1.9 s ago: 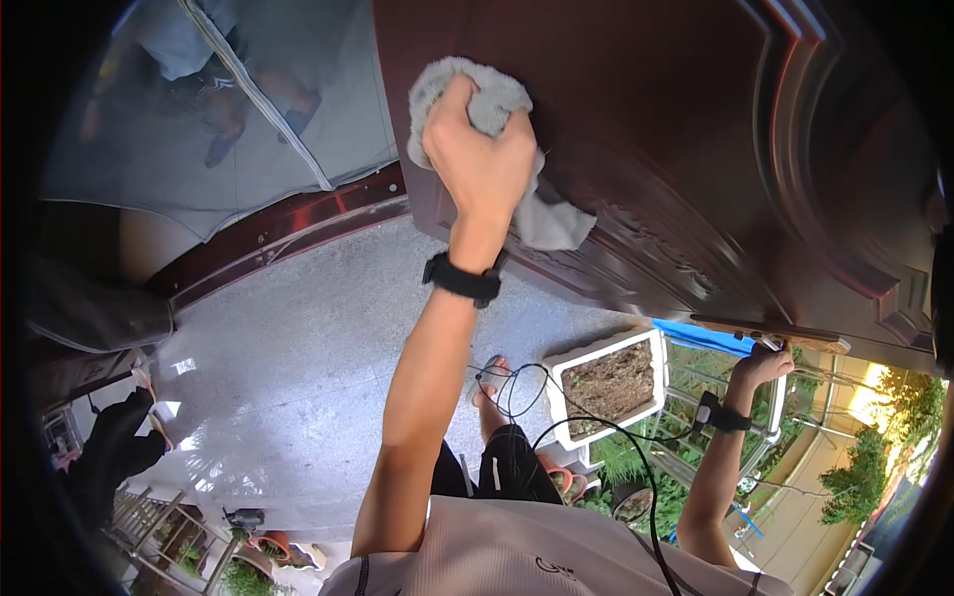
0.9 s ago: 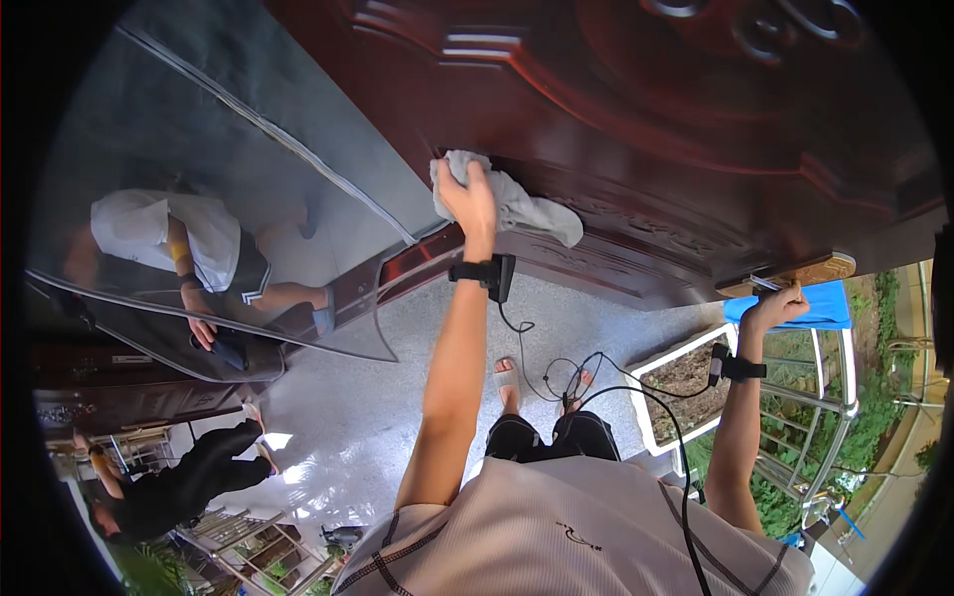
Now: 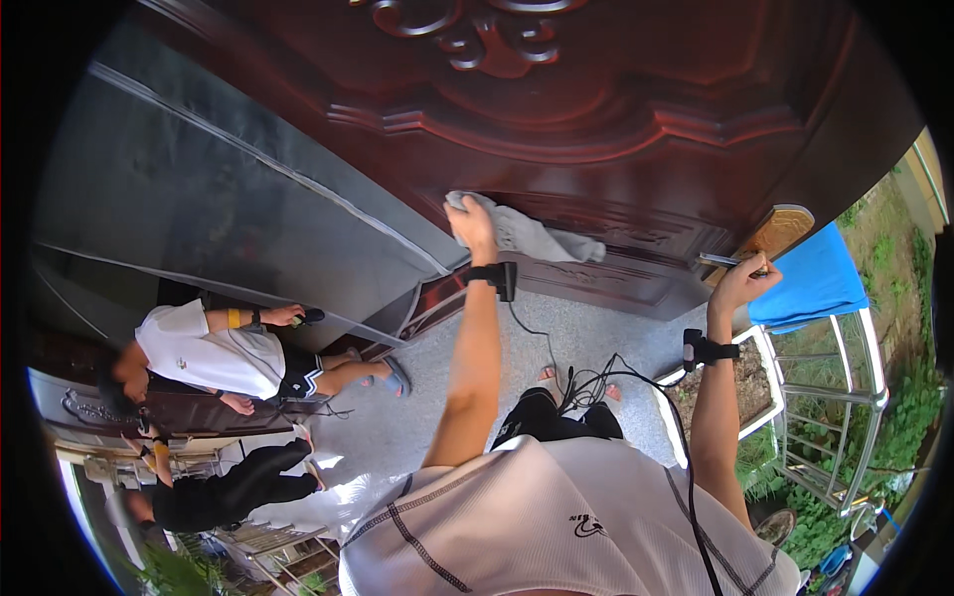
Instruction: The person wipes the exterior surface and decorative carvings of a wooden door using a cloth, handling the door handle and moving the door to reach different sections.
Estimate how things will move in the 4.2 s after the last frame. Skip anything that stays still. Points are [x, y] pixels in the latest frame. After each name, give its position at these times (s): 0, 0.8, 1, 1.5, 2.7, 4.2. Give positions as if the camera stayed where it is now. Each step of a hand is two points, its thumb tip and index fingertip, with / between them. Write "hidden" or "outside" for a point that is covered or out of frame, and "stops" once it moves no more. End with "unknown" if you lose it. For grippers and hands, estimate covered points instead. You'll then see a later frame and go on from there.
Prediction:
grey cleaning cloth: [514, 231] [538, 231] [485, 230] [471, 230] [483, 252] [657, 192]
dark red carved door: [566, 134] [665, 119] [662, 103] [669, 105] [623, 117] [544, 111]
left hand: [463, 192]/[457, 191] [542, 198]/[531, 195] [459, 197]/[451, 198] [476, 198]/[472, 199] [461, 227]/[454, 233] [678, 219]/[684, 194]
right hand: [760, 249]/[758, 255] [789, 254]/[787, 262] [788, 251]/[787, 261] [789, 251]/[788, 258] [771, 250]/[769, 260] [741, 248]/[745, 261]

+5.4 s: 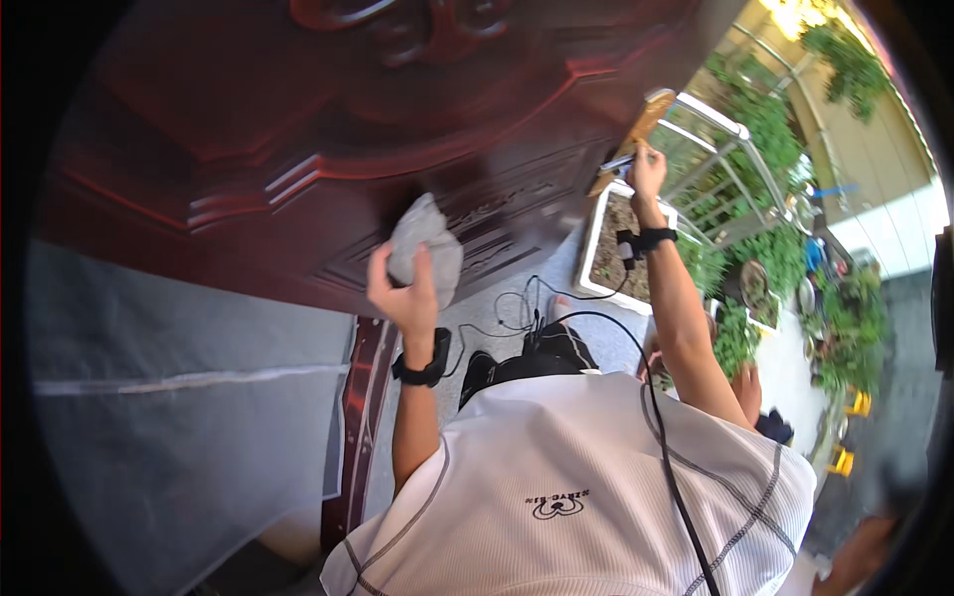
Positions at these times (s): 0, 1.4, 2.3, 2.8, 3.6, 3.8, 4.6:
grey cleaning cloth: [426, 250] [310, 213] [419, 170] [416, 126] [560, 137] [576, 122] [626, 179]
dark red carved door: [380, 149] [516, 76] [562, 41] [545, 29] [547, 26] outside outside
left hand: [420, 241]/[400, 242] [312, 183]/[313, 186] [437, 124]/[432, 123] [439, 91]/[442, 98] [545, 161]/[569, 137] [567, 146]/[581, 131] [612, 189]/[651, 192]
right hand: [638, 136]/[641, 143] [672, 197]/[652, 205] [621, 186]/[612, 200] [606, 202]/[593, 221] [570, 216]/[561, 233] [555, 211]/[552, 225] [544, 212]/[547, 229]

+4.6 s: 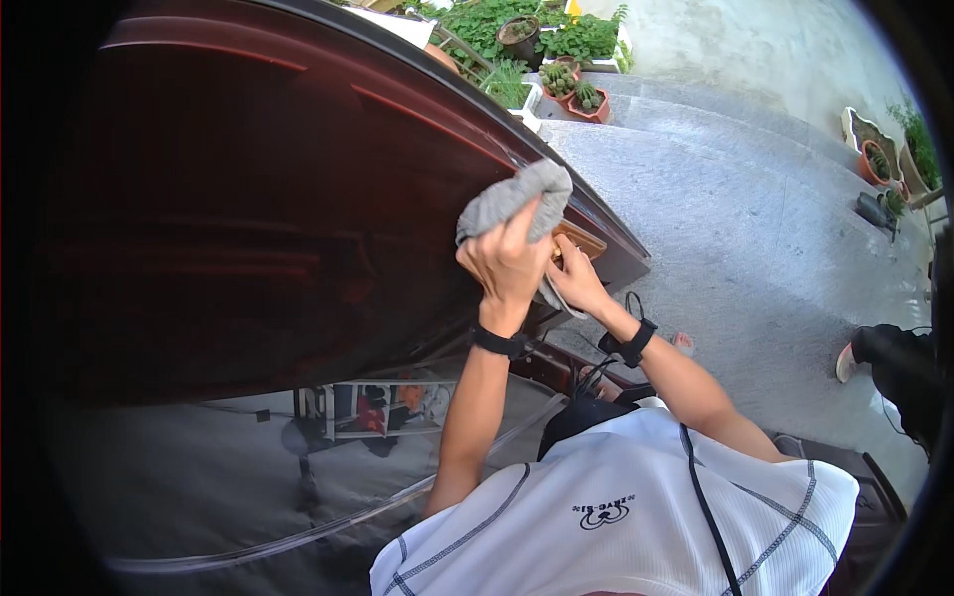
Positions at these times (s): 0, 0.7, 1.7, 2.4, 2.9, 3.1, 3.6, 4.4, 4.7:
grey cleaning cloth: [519, 204] [466, 249] [338, 154] [585, 276] [638, 343] [596, 358] [507, 376] [466, 322] [390, 372]
dark red carved door: [298, 223] [264, 242] [374, 286] [304, 238] [424, 276] [424, 276] [441, 229] [428, 241] [427, 245]
left hand: [527, 214]/[529, 185] [465, 254]/[468, 224] [332, 114]/[287, 63] [561, 285]/[556, 243] [631, 393]/[595, 332] [594, 377]/[556, 325] [489, 388]/[500, 372] [480, 312]/[456, 322] [387, 362]/[380, 369]
right hand: [539, 250]/[553, 246] [551, 254]/[565, 252] [552, 266]/[569, 266] [566, 300]/[556, 271] [633, 365]/[622, 339] [599, 388]/[579, 363] [589, 282]/[581, 256] [584, 273]/[586, 257] [582, 274]/[584, 260]

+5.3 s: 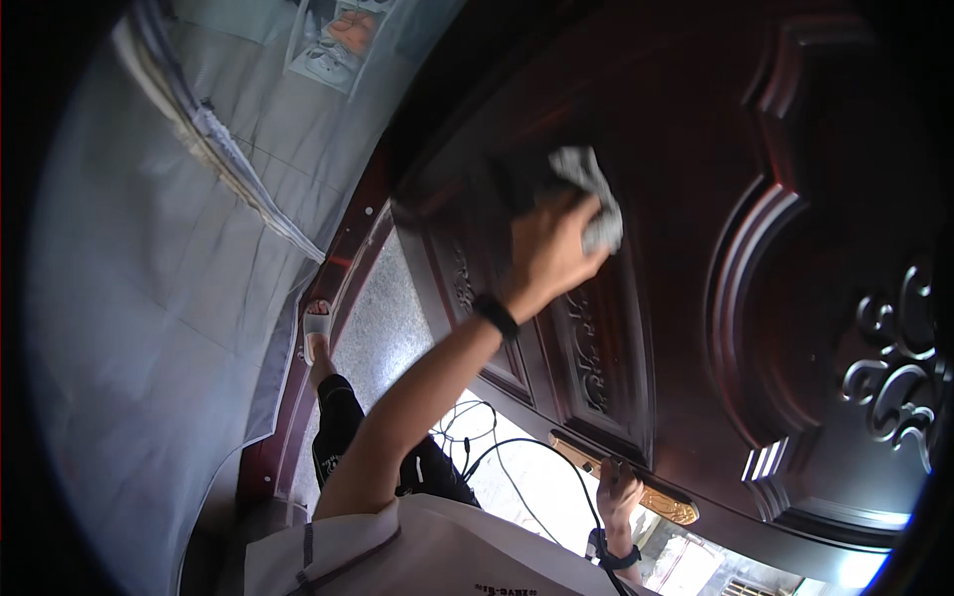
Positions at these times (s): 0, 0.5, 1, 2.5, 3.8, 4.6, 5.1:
grey cleaning cloth: [592, 198] [594, 220] [534, 117] [524, 144] [656, 120] [462, 331] [411, 387]
dark red carved door: [686, 291] [682, 285] [680, 277] [685, 300] [715, 328] [725, 332] [735, 302]
left hand: [602, 235]/[597, 198] [603, 242]/[597, 211] [575, 172]/[566, 147] [537, 146]/[526, 123] [673, 81]/[643, 33] unknown
right hand: [607, 457]/[616, 455] [605, 462]/[616, 459] [604, 458]/[612, 462] [604, 470]/[609, 466] [603, 453]/[609, 456] [595, 436]/[603, 437] [589, 441]/[598, 440]

